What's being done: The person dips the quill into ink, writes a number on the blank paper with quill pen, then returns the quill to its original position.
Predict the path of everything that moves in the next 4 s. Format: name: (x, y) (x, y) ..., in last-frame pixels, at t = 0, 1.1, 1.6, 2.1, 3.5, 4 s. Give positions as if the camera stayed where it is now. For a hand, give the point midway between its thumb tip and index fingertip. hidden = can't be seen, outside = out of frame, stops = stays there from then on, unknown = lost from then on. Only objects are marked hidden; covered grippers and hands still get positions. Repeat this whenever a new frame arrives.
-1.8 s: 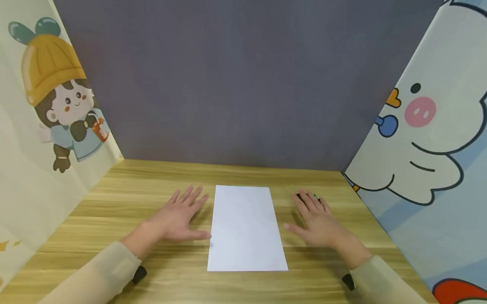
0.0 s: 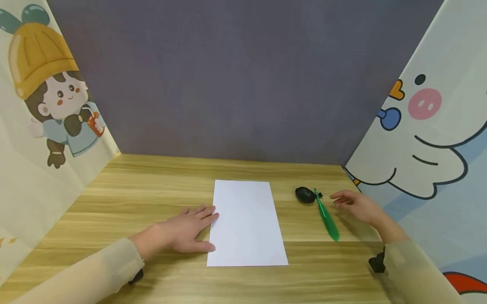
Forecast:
green feather quill pen: (326, 216) (327, 217) (325, 216) (324, 213) (344, 179) (341, 179)
right hand: (337, 203) (325, 207) (324, 207) (327, 203) (332, 186) (325, 187)

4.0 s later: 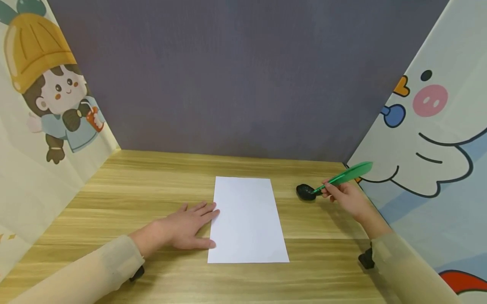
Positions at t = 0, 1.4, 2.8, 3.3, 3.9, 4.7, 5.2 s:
green feather quill pen: (343, 177) (334, 177) (307, 174) (290, 174) (278, 174) (271, 174) (271, 174)
right hand: (328, 184) (319, 185) (293, 180) (277, 180) (266, 181) (259, 180) (259, 180)

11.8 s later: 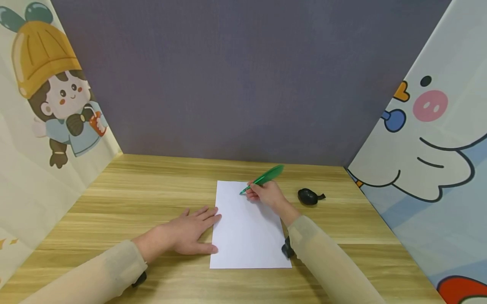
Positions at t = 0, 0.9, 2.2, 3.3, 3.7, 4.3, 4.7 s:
green feather quill pen: (263, 179) (261, 181) (259, 184) (259, 188) (258, 190) (258, 193) (258, 195)
right hand: (251, 186) (249, 189) (247, 193) (246, 199) (247, 202) (247, 205) (247, 207)

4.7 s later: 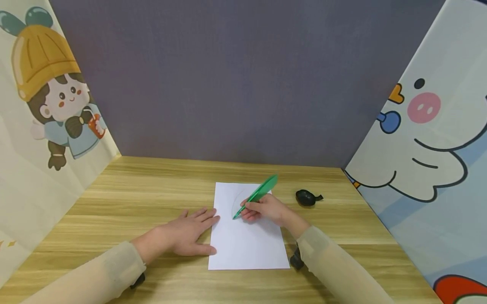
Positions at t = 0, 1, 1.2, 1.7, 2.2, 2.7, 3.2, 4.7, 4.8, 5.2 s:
green feather quill pen: (256, 196) (257, 198) (257, 199) (258, 202) (259, 203) (261, 205) (264, 206) (274, 206) stops
right hand: (245, 208) (246, 213) (246, 214) (247, 216) (249, 219) (252, 221) (255, 222) (266, 222) stops

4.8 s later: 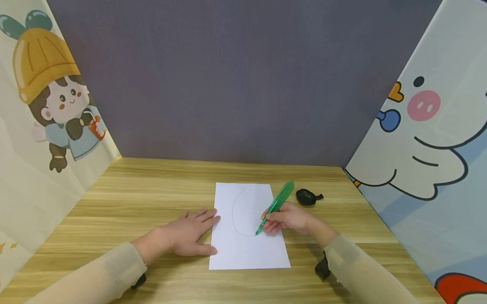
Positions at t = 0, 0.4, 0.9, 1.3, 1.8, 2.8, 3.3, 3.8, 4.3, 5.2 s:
green feather quill pen: (275, 205) (277, 206) (279, 205) (281, 203) (283, 201) (285, 197) (286, 195) (287, 194) (286, 193) (285, 189)
right hand: (267, 221) (269, 221) (271, 220) (273, 219) (276, 216) (277, 210) (277, 208) (276, 206) (276, 203) (274, 199)

